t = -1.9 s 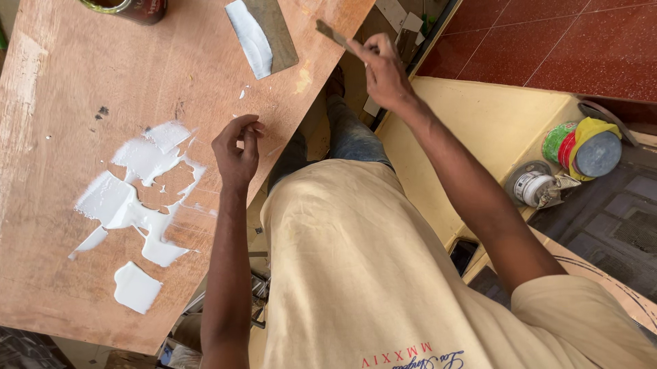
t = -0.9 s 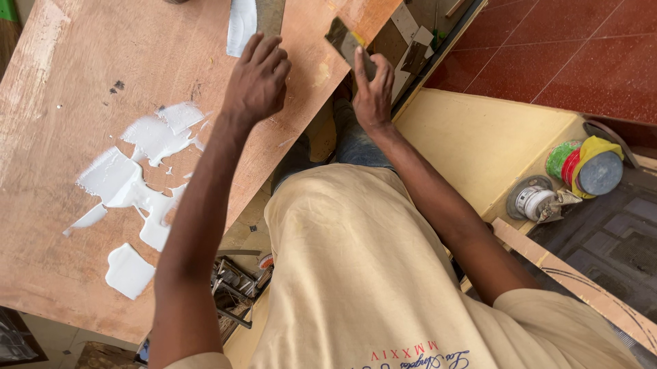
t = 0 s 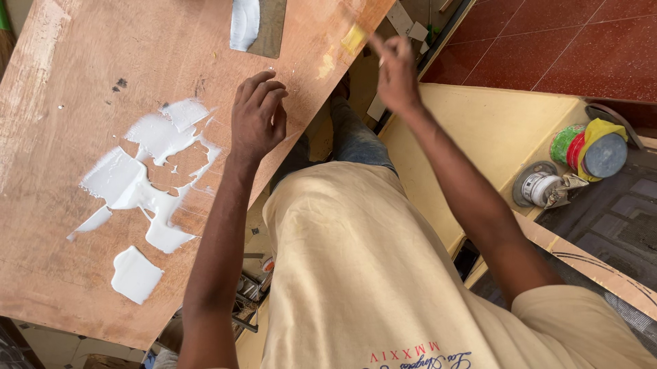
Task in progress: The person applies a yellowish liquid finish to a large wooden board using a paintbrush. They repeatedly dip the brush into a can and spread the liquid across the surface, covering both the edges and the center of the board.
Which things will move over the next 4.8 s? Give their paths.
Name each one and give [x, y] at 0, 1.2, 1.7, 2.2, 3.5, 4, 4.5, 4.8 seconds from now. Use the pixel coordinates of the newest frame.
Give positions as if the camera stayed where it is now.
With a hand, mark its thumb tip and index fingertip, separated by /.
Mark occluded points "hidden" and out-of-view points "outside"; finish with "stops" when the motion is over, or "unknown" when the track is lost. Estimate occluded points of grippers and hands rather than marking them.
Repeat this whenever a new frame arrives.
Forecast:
narrow laminate spreader strip: [363, 33] [339, 55] [359, 48] [323, 82] [323, 65] [335, 59] [290, 131] [289, 135]
left hand: [275, 102]/[284, 94] [262, 119]/[267, 113] [257, 122]/[261, 116] [240, 129]/[244, 123] [257, 152]/[262, 146] [261, 162]/[265, 156] [224, 177]/[229, 173] [215, 187]/[219, 183]
right hand: [386, 67]/[372, 36] [361, 76]/[352, 55] [379, 82]/[366, 53] [352, 111]/[333, 87] [347, 88]/[338, 65] [358, 74]/[342, 52] [319, 149]/[303, 132] [309, 149]/[299, 133]

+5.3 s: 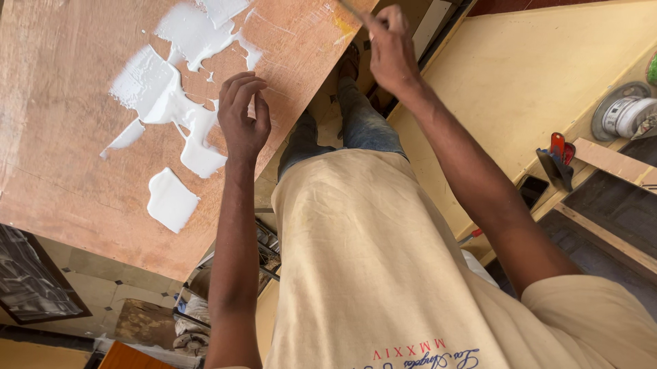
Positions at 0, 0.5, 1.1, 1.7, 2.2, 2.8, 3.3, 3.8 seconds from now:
narrow laminate spreader strip: [355, 12] [331, 38] [379, 12] [338, 26] [351, 20] [294, 90] [303, 89] outside
left hand: [258, 94]/[264, 87] [255, 92]/[262, 86] [250, 99]/[255, 90] [247, 105]/[251, 95] [249, 111]/[253, 101] [232, 114]/[235, 105] [221, 114]/[226, 103] [219, 103]/[228, 94]
right hand: [375, 35]/[364, 12] [355, 69]/[349, 41] [389, 27]/[375, 0] [364, 59]/[350, 30] [368, 37]/[359, 10] [325, 105]/[313, 92] [332, 98]/[327, 81] [403, 0]/outside

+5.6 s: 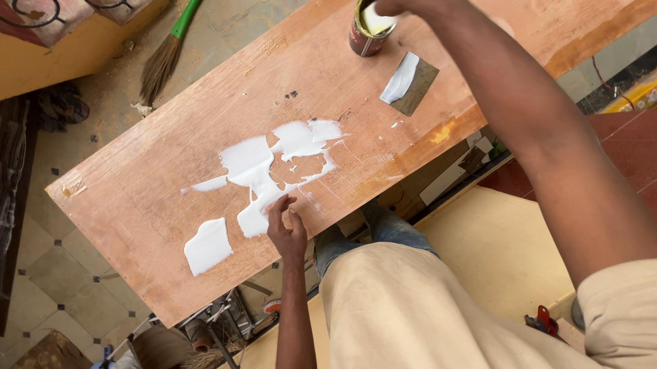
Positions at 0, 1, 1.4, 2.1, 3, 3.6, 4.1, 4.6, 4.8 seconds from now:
narrow laminate spreader strip: [378, 17] [399, 15] [405, 25] [416, 25] [409, 181] [379, 199] [363, 226] [381, 225] [395, 175]
left hand: [292, 211]/[286, 196] [297, 207]/[298, 195] [300, 209]/[301, 199] [301, 209]/[304, 199] [286, 215]/[292, 207] [247, 233]/[255, 228] [250, 237]/[257, 233] [251, 236]/[258, 231] [255, 232]/[263, 228]
right hand: [417, 13]/[422, 8] [409, 37]/[402, 26] [413, 30]/[395, 33] [429, 16]/[390, 31] [418, 191]/[405, 176] [378, 219]/[380, 201] [369, 224]/[360, 218] [386, 230]/[381, 219] [403, 192]/[398, 178]

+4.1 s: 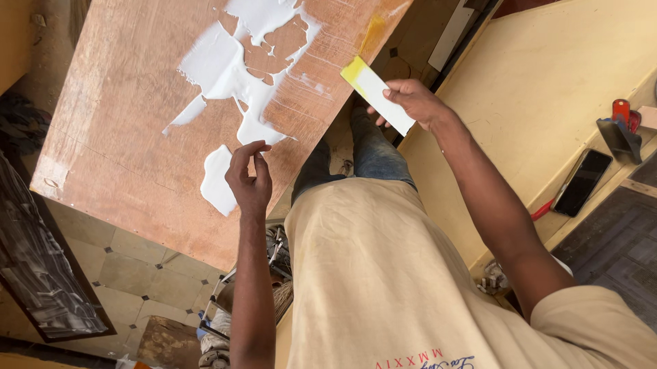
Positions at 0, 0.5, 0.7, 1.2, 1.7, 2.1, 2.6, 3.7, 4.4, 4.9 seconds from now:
narrow laminate spreader strip: [378, 96] [398, 83] [395, 11] [403, 15] [373, 51] [351, 79] [365, 47] [326, 104] [332, 154] [310, 146]
left hand: [257, 152]/[262, 144] [258, 151]/[262, 142] [261, 145]/[266, 136] [265, 145]/[271, 136] [266, 143]/[273, 133] [265, 145]/[271, 134] [255, 151]/[261, 141] [249, 172]/[257, 161] [254, 183]/[260, 172] [256, 212]/[261, 204]
right hand: [384, 89]/[372, 89] [407, 86]/[396, 77] [412, 31]/[401, 13] [418, 37]/[406, 17] [426, 21]/[412, 6] [378, 93]/[360, 80] [385, 67]/[372, 53] [351, 120]/[332, 107] [352, 164]/[334, 149] [338, 156]/[318, 144]

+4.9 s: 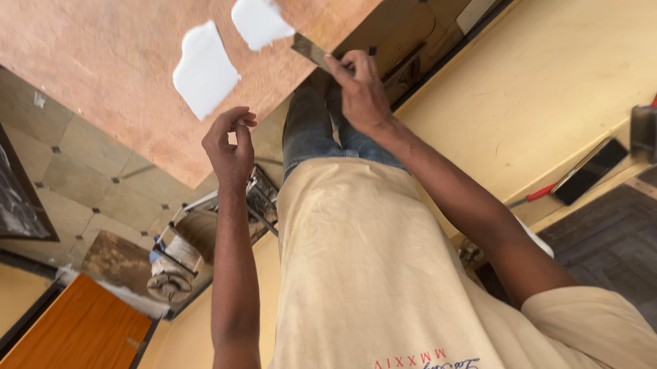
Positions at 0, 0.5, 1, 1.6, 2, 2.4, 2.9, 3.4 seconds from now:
narrow laminate spreader strip: [317, 55] [303, 61] [312, 50] [276, 103] [279, 88] [282, 71] [285, 71] [245, 128]
left hand: [237, 120]/[245, 110] [219, 130]/[228, 120] [186, 147]/[194, 138] [184, 158]/[190, 148] [185, 157]/[191, 147] [180, 153]/[186, 145] [176, 155]/[182, 147] [172, 164]/[177, 156]
right hand: [346, 78]/[327, 54] [324, 84]/[310, 58] [335, 78]/[320, 55] [300, 120]/[279, 103] [306, 111]/[283, 92] [308, 96]/[292, 77] [312, 96]/[293, 72] [276, 151]/[253, 132]

